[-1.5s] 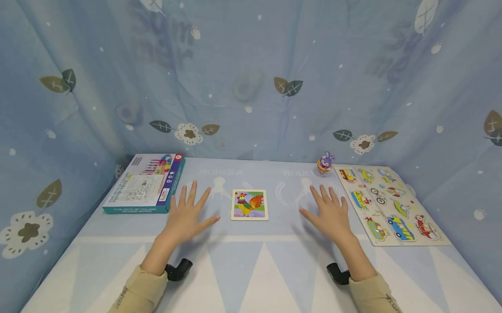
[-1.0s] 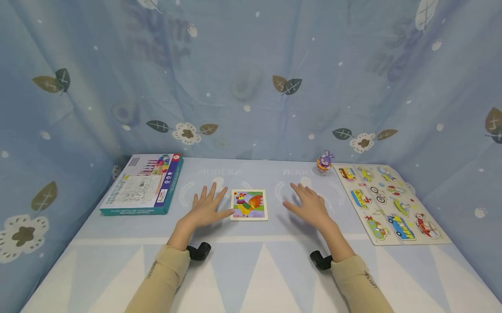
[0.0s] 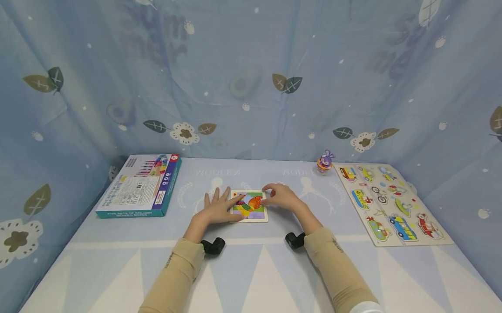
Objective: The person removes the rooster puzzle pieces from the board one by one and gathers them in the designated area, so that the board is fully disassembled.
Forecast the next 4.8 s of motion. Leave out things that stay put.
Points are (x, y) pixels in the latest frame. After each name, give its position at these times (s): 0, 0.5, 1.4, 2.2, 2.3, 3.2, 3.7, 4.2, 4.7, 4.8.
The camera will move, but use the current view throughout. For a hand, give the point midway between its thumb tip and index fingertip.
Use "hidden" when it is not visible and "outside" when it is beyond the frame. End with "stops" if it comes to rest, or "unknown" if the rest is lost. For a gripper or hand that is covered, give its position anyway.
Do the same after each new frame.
green and orange rooster tail puzzle piece: (257, 197) (257, 197) (257, 197) (257, 197) (257, 197) (257, 196) (258, 193) (262, 188) (271, 189) (274, 189)
right hand: (259, 198) (258, 200) (257, 201) (256, 201) (257, 202) (255, 200) (256, 194) (261, 190) (269, 189) (272, 189)

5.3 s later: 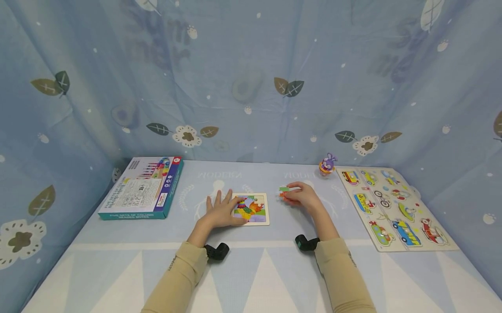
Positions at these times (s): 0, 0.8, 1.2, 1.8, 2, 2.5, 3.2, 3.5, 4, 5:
green and orange rooster tail puzzle piece: (284, 191) (297, 190) (304, 190) (313, 191) (319, 192) (323, 194) stops
right hand: (284, 191) (297, 188) (305, 189) (316, 190) (320, 192) (325, 194) (328, 194) (329, 194) (323, 188) (298, 185)

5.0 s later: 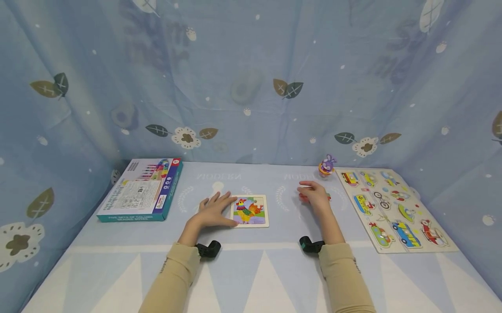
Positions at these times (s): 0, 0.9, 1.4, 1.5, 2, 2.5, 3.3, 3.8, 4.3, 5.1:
right hand: (297, 186) (275, 189) (266, 191) (264, 192) (257, 195) (253, 203) (251, 200) (251, 200) (251, 200) (257, 194)

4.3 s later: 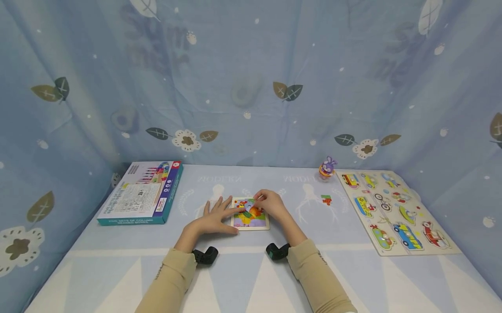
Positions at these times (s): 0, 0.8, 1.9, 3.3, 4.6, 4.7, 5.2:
light blue and green puzzle piece: (250, 203) (256, 195) (282, 196) (305, 198) (310, 200) stops
right hand: (252, 202) (258, 196) (286, 193) (308, 196) (314, 197) (314, 197) (304, 192)

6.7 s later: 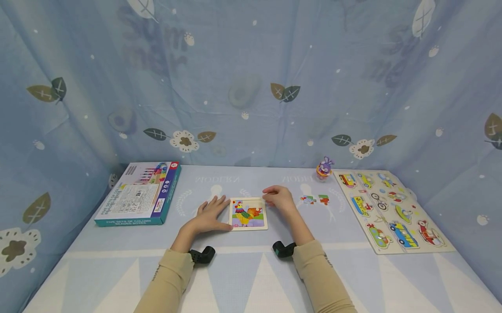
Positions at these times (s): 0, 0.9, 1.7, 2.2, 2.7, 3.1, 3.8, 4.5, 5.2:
rooster head puzzle piece with red dot: (238, 204) (238, 204) (238, 205) (239, 205) (238, 204) (239, 204) (248, 200) (260, 201) (276, 199)
right hand: (261, 195) (243, 205) (238, 209) (240, 208) (238, 209) (239, 207) (248, 201) (261, 198) (276, 196)

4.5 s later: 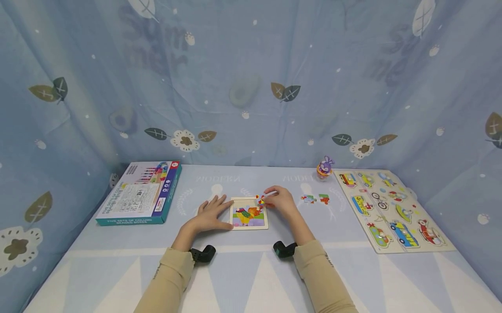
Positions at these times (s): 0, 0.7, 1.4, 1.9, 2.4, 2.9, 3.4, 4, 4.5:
rooster head puzzle piece with red dot: (260, 200) (276, 199) (291, 198) (295, 198) (298, 198) stops
right hand: (261, 197) (276, 195) (291, 195) (297, 194) (300, 195) (300, 196) (294, 193) (278, 196) (269, 200)

